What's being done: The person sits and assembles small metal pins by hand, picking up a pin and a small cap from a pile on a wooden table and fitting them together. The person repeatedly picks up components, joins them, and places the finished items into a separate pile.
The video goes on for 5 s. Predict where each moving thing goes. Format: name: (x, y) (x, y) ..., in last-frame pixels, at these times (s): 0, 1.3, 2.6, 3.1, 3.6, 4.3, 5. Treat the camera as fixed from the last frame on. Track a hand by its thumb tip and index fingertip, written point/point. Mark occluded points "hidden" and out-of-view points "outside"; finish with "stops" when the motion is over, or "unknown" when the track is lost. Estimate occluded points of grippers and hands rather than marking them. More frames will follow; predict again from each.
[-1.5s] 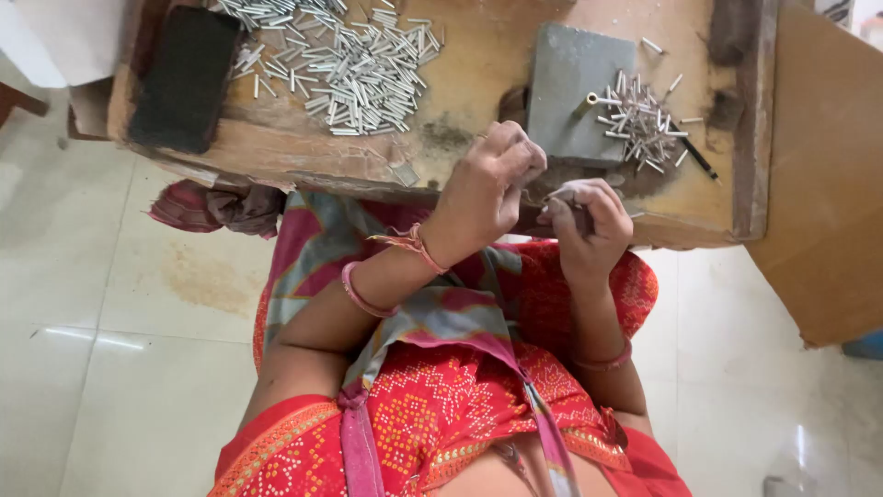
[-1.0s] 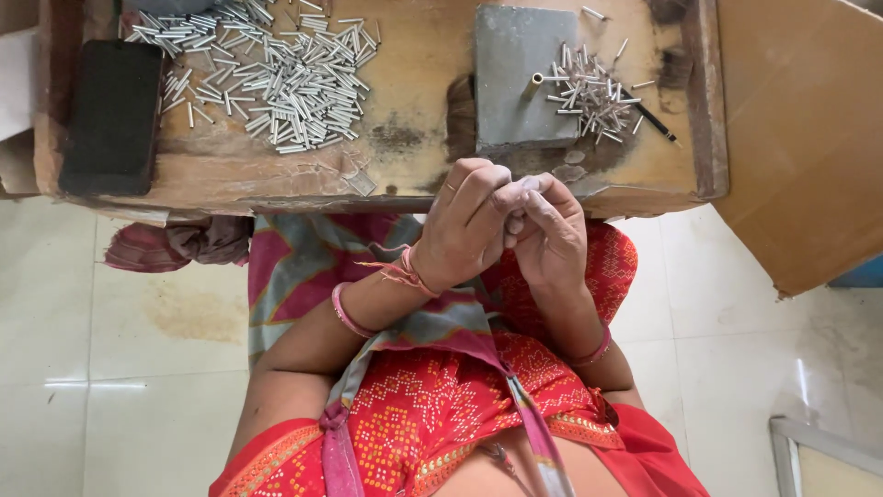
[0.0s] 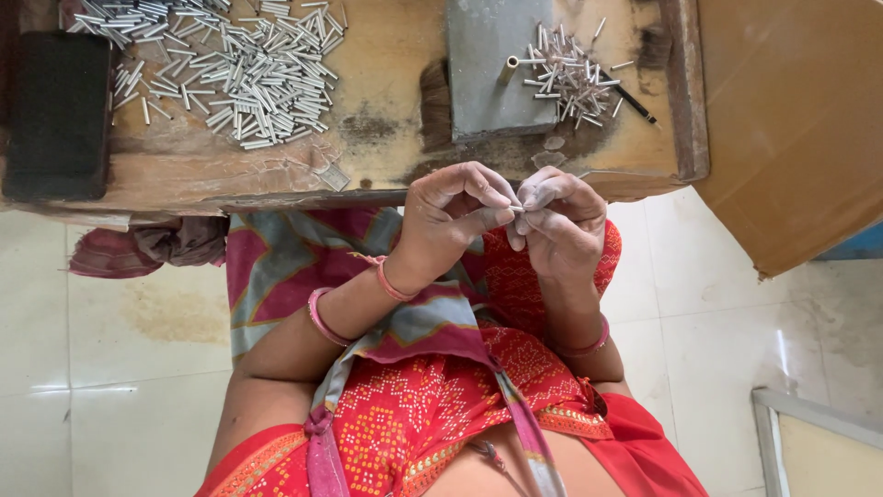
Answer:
left hand: (508, 214)/(497, 208) (521, 223)/(502, 222) (455, 173)/(461, 92) (419, 64)/(445, 39) (428, 131)/(427, 105) (480, 167)/(480, 155) (403, 148)/(410, 129)
right hand: (538, 212)/(535, 206) (526, 223)/(536, 220) (555, 107)/(555, 109) (445, 125)/(440, 113) (446, 125)/(448, 111) (497, 162)/(491, 158) (488, 174)/(489, 166)

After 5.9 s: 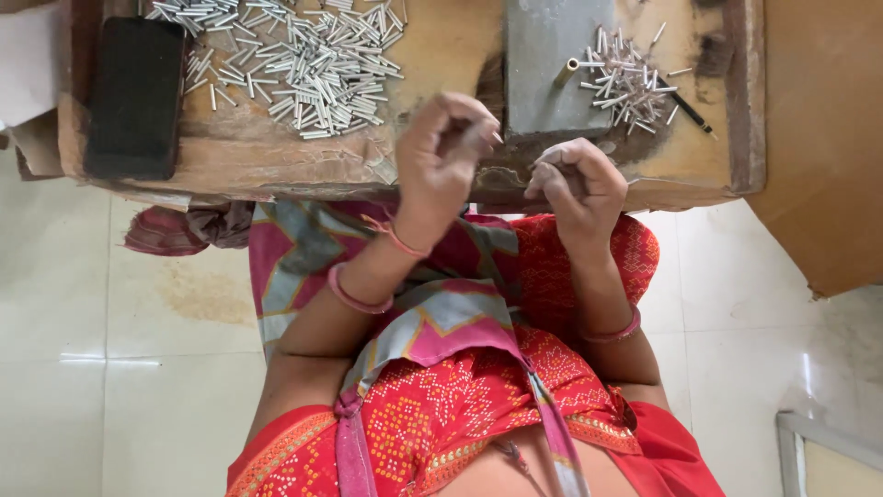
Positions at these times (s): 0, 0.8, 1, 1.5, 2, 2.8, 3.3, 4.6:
small silver metal tube: (497, 137) (531, 175) (539, 184) (560, 207) (557, 214) (570, 222) (573, 226) (566, 148)
left hand: (490, 125)/(484, 126) (546, 214)/(562, 191) (548, 224)/(562, 198) (548, 212)/(542, 199) (548, 217)/(537, 210) (560, 227)/(553, 224) (566, 229)/(556, 225) (546, 194)/(546, 146)
right hand: (541, 169)/(545, 165) (572, 201)/(564, 198) (571, 221)/(561, 200) (585, 219)/(584, 211) (576, 218)/(574, 212) (571, 221)/(586, 208) (576, 227)/(591, 224) (581, 144)/(587, 144)

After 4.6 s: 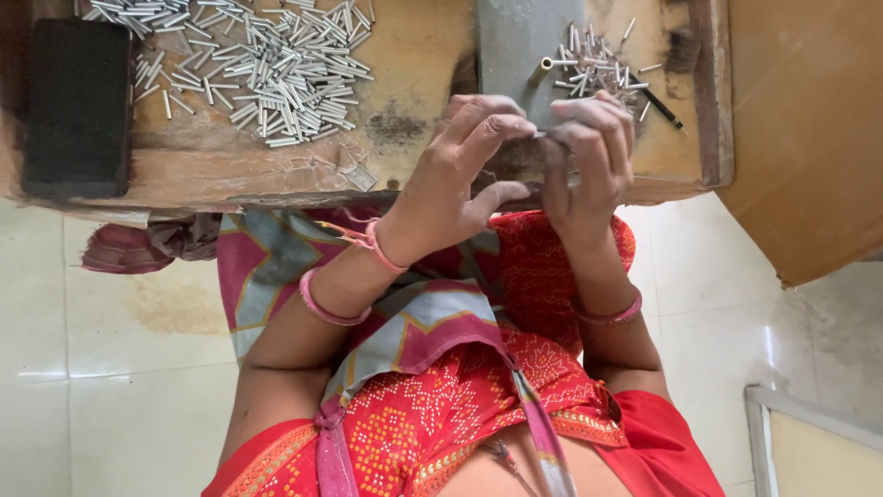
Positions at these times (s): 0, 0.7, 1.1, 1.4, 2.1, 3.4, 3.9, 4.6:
tuft of brown bristles: hidden hidden hidden (467, 117) (503, 181) hidden hidden hidden
left hand: (521, 182)/(518, 132) (448, 99)/(460, 67) (448, 125)/(448, 103) (452, 129)/(450, 115) (492, 172)/(486, 164) (493, 146)/(496, 136) (527, 214)/(544, 190) (535, 235)/(542, 228)
right hand: (554, 129)/(560, 128) (467, 118)/(462, 104) (464, 121)/(464, 104) (491, 111)/(494, 107) (485, 221)/(488, 194) (539, 158)/(543, 155) (553, 192)/(548, 188) (573, 244)/(575, 237)

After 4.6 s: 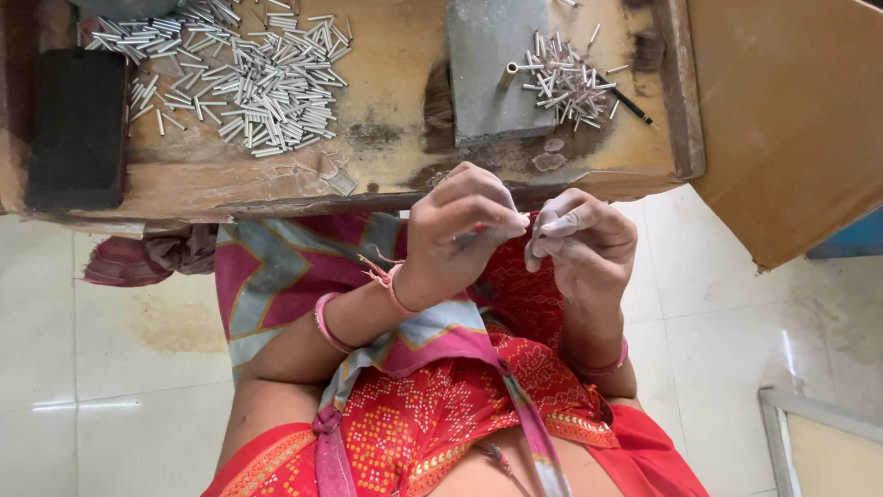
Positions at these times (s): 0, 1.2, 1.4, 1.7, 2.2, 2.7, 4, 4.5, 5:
small silver metal tube: (524, 217) (528, 226) (524, 224) (531, 230) (538, 235) (539, 246) (552, 258) (548, 254) (544, 252)
left hand: (517, 229)/(520, 221) (519, 232)/(509, 225) (518, 230)/(509, 223) (520, 228)/(515, 229) (532, 236)/(519, 236) (536, 250)/(521, 246) (548, 260)/(532, 258) (547, 259)/(528, 260) (540, 255)/(522, 254)
right hand: (555, 238)/(555, 230) (531, 231)/(538, 211) (542, 230)/(554, 202) (542, 228)/(544, 217) (544, 236)/(554, 232) (538, 249)/(552, 242) (554, 260)/(566, 262) (550, 257)/(560, 257) (546, 255)/(556, 255)

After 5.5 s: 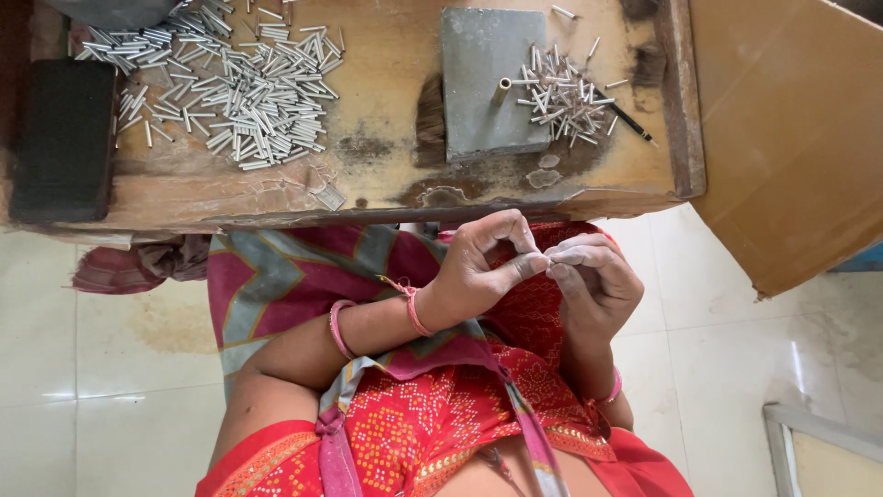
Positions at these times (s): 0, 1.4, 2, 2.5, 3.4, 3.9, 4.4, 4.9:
small silver metal tube: (546, 258) (528, 242) (533, 243) (535, 248) (545, 211) hidden hidden hidden
left hand: (545, 261)/(528, 261) (523, 243)/(507, 247) (530, 248)/(513, 251) (531, 253)/(517, 255) (454, 176)/(440, 181) (437, 177)/(427, 146) (419, 169)/(420, 128) (405, 147)/(417, 117)
right hand: (553, 262)/(561, 256) (536, 252)/(541, 246) (539, 248)/(545, 245) (541, 252)/(548, 244) (557, 205)/(563, 201) (471, 213)/(465, 203) (531, 123)/(529, 122) (443, 152)/(438, 141)

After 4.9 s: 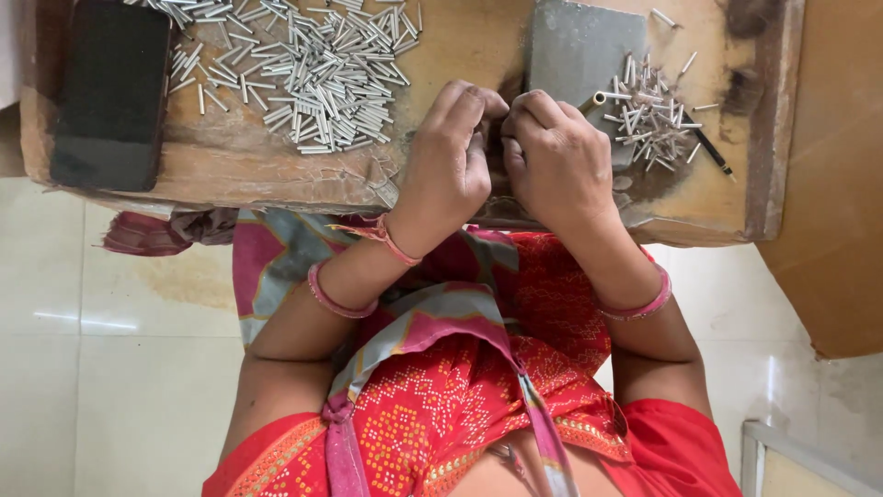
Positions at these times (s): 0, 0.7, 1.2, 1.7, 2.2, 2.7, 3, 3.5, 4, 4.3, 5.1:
small silver metal tube: hidden hidden hidden hidden hidden hidden hidden (566, 209) (566, 206) (567, 203) (586, 214)
tuft of brown bristles: hidden (534, 157) (530, 181) hidden hidden hidden hidden hidden hidden (593, 210) hidden
left hand: (474, 133)/(497, 103) (521, 177)/(539, 137) (526, 184)/(520, 186) (390, 82)/(406, 66) (512, 153)/(523, 142) (554, 213)/(572, 187) (552, 226)/(567, 210) (557, 214)/(548, 204) (555, 210)/(548, 204) (558, 210)/(547, 198) (578, 213)/(562, 209)
right hand: (510, 143)/(509, 130) (554, 165)/(546, 160) (526, 196)/(546, 177) (543, 196)/(545, 188) (545, 177)/(553, 174) (576, 192)/(571, 188) (570, 221)/(573, 207) (589, 216)/(591, 209) (578, 214)/(584, 209) (577, 213)/(614, 169) (592, 210)/(607, 212)

